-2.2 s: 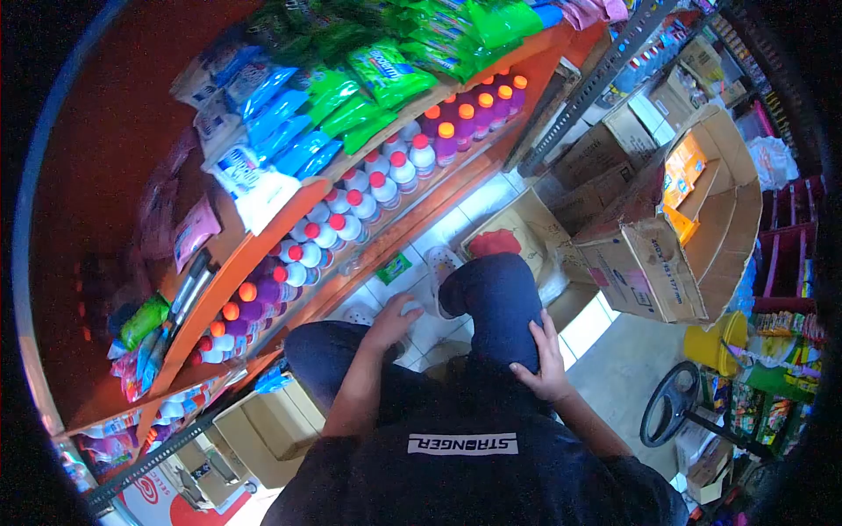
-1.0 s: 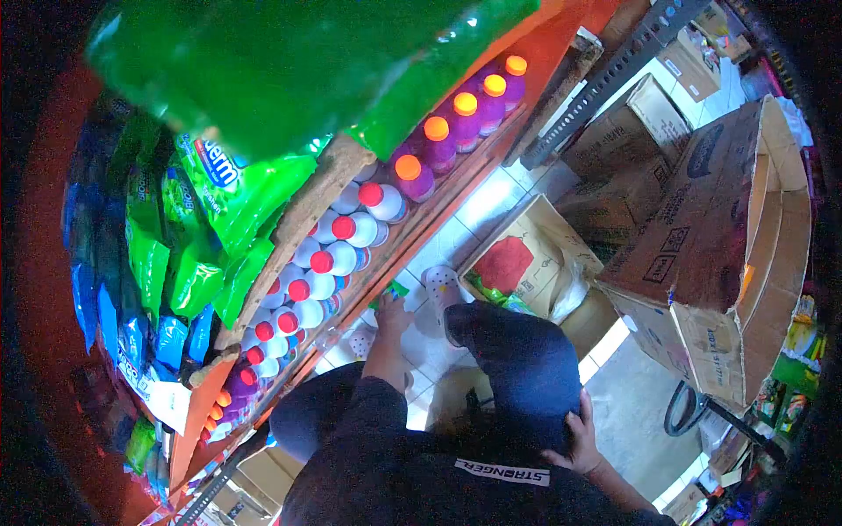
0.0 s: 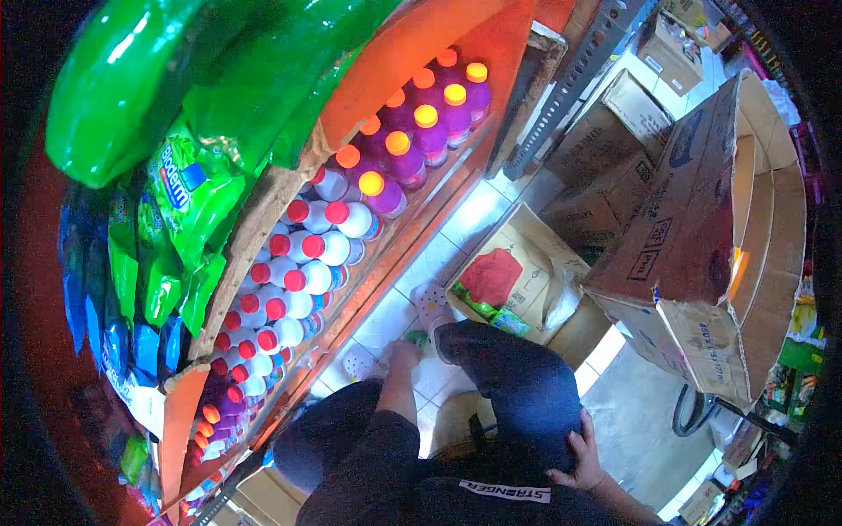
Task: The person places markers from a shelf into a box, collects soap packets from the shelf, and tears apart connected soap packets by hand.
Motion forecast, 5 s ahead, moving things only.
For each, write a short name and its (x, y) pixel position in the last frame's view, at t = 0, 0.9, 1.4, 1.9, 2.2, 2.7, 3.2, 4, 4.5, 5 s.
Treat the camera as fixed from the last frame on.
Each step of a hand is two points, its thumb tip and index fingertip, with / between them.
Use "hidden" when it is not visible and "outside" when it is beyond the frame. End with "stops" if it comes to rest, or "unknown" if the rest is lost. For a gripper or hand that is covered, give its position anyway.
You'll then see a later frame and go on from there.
green soap packet: (417, 338) (414, 335) (339, 447) (149, 455) (94, 238) (134, 186) (129, 200) stops
left hand: (425, 359)/(412, 355) (434, 368)/(412, 346) (368, 515)/(349, 478) outside/(293, 488) (336, 478)/(326, 450) (314, 464)/(312, 438) (289, 464)/(293, 431) (302, 456)/(306, 422) stops
right hand: (543, 474)/(567, 433) (538, 456)/(568, 423) (365, 487)/(346, 449) (210, 498)/(115, 489) (106, 306)/(72, 204) (126, 204)/(129, 155) outside unknown

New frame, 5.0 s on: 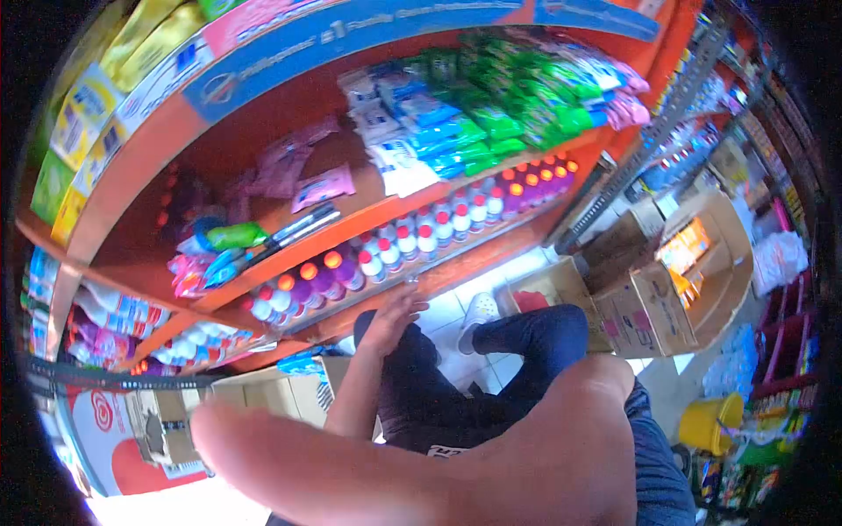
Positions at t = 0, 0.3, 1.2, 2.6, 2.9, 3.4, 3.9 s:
pink soap packet: (324, 187) (324, 187) (324, 187) (365, 195) (360, 187) stops
left hand: (405, 301)/(415, 287) (405, 301)/(415, 286) (408, 301)/(415, 287) (367, 163)/(354, 156) (348, 159)/(344, 154) (361, 178)/(350, 167) (306, 173)/(283, 157)
right hand: outside/(234, 505) outside/(209, 482) (556, 332)/(571, 309) (558, 324)/(570, 307) stops

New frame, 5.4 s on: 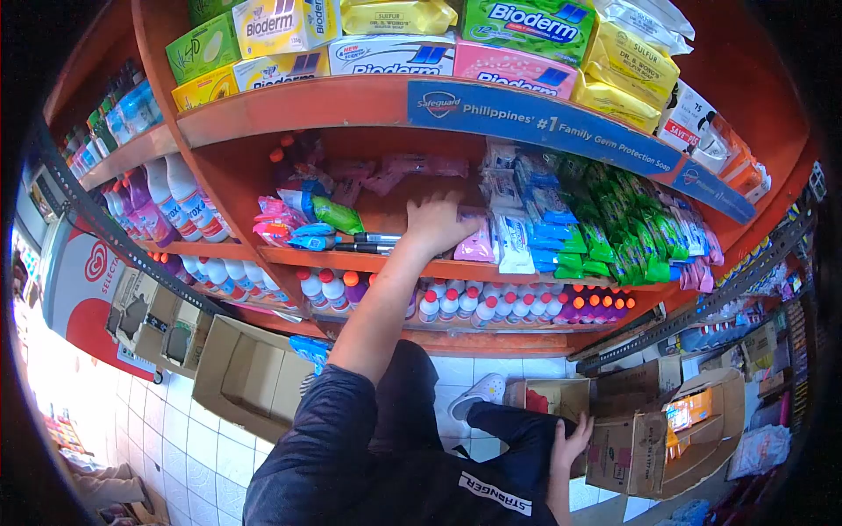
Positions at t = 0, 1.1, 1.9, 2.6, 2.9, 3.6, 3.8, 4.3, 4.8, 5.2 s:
pink soap packet: (475, 242) (485, 246) (456, 234) stops
pink soap packet: (447, 167) (447, 167) (404, 164) (438, 169) (441, 173) (448, 174) (434, 172) (458, 197) (458, 195) (470, 197)
left hand: (479, 223)/(458, 192) (482, 250)/(489, 231) (398, 387)/(394, 359) (383, 355)/(370, 340) (373, 350)/(361, 342) stops
right hand: (561, 423)/(583, 414) (510, 254)/(506, 235) (403, 163)/(399, 144) (446, 148)/(447, 122) (438, 176)/(436, 146) (448, 166)/(452, 139) (422, 163)/(429, 133) (439, 195)/(443, 160) (440, 186)/(442, 157) (450, 197)/(445, 178)

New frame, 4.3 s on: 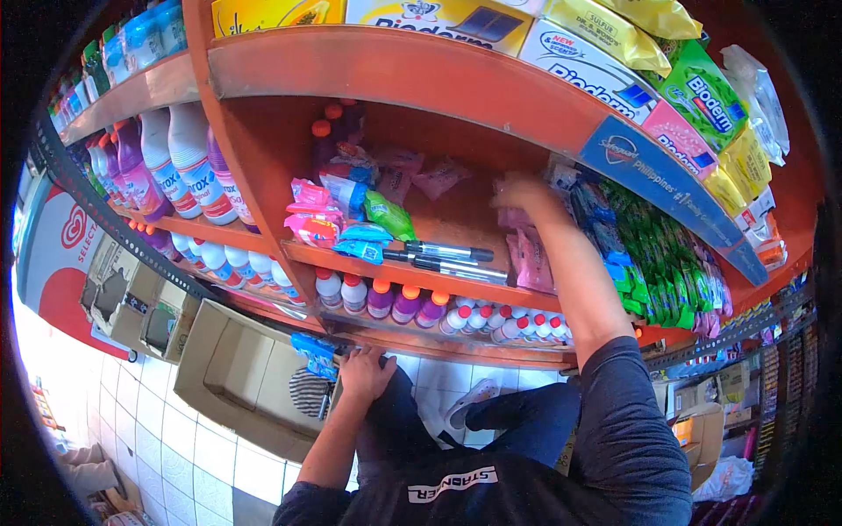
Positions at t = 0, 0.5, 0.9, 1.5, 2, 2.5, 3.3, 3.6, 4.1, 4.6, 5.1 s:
pink soap packet: (441, 178) (441, 178) (441, 178) (439, 179) (449, 205) (449, 205) (449, 205) (449, 205) hidden hidden hidden
pink soap packet: (400, 159) (400, 159) (400, 159) (400, 159) (421, 152) (447, 144) (529, 160) (517, 166) (513, 174) (517, 162) (520, 164)
right hand: (493, 206)/(499, 168) (499, 197)/(501, 165) (504, 210)/(498, 187) (455, 175)/(443, 146) (410, 132)/(419, 105) (465, 172)/(448, 144) (534, 124)/(544, 104) (511, 132)/(522, 119) (501, 145)/(517, 119) (520, 139)/(532, 122) (427, 170)/(415, 145)

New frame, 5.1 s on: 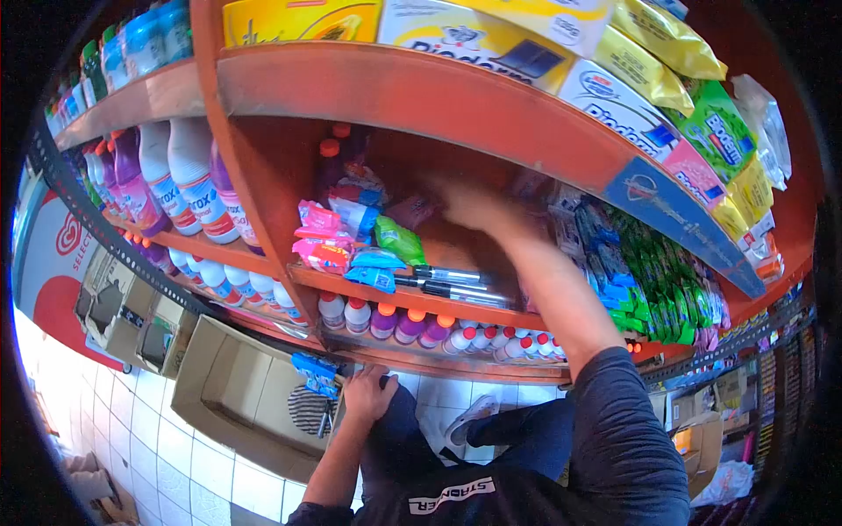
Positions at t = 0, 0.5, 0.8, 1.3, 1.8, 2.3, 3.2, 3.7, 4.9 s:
pink soap packet: (413, 210) (501, 214) (524, 204) (527, 195) (525, 192) (533, 193) stops
left hand: (395, 380)/(386, 372) (391, 382)/(381, 373) (397, 381)/(388, 372) (394, 381)/(384, 372) (393, 380)/(384, 372) (393, 380)/(384, 371) (393, 380)/(383, 373) (393, 381)/(384, 373) (426, 390)/(425, 375)
right hand: (436, 192)/(424, 166) (503, 209)/(492, 170) (529, 196)/(524, 174) (536, 170)/(546, 145) (525, 189)/(531, 159) (538, 185)/(542, 155) (513, 183)/(514, 163) (519, 186)/(515, 168) (576, 425)/(567, 406)

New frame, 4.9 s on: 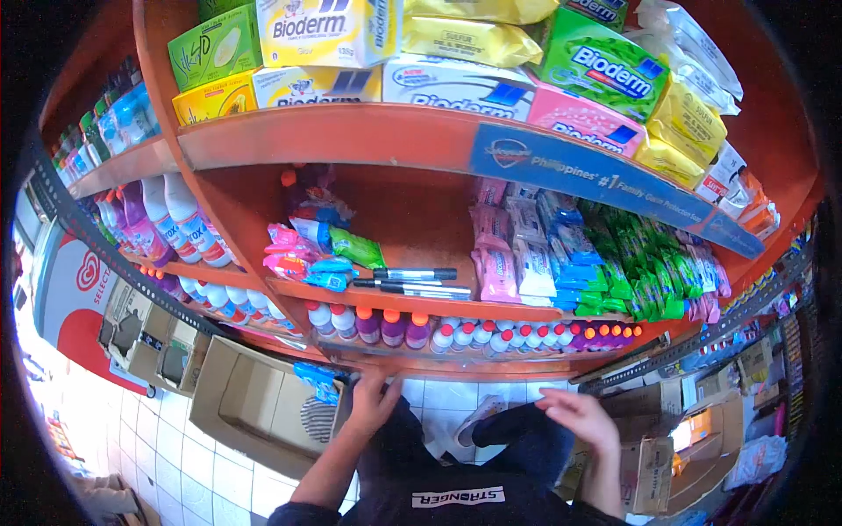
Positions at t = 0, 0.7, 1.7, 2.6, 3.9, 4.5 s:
left hand: (398, 383)/(396, 369) (497, 212)/(482, 209) (496, 247)/(485, 223) (509, 214)/(490, 194) (400, 411)/(394, 391) (396, 409)/(391, 391)
right hand: (548, 413)/(542, 395) (543, 423)/(546, 416) (541, 422)/(543, 416) (541, 422)/(544, 416) (540, 427)/(543, 420) (535, 427)/(538, 419)

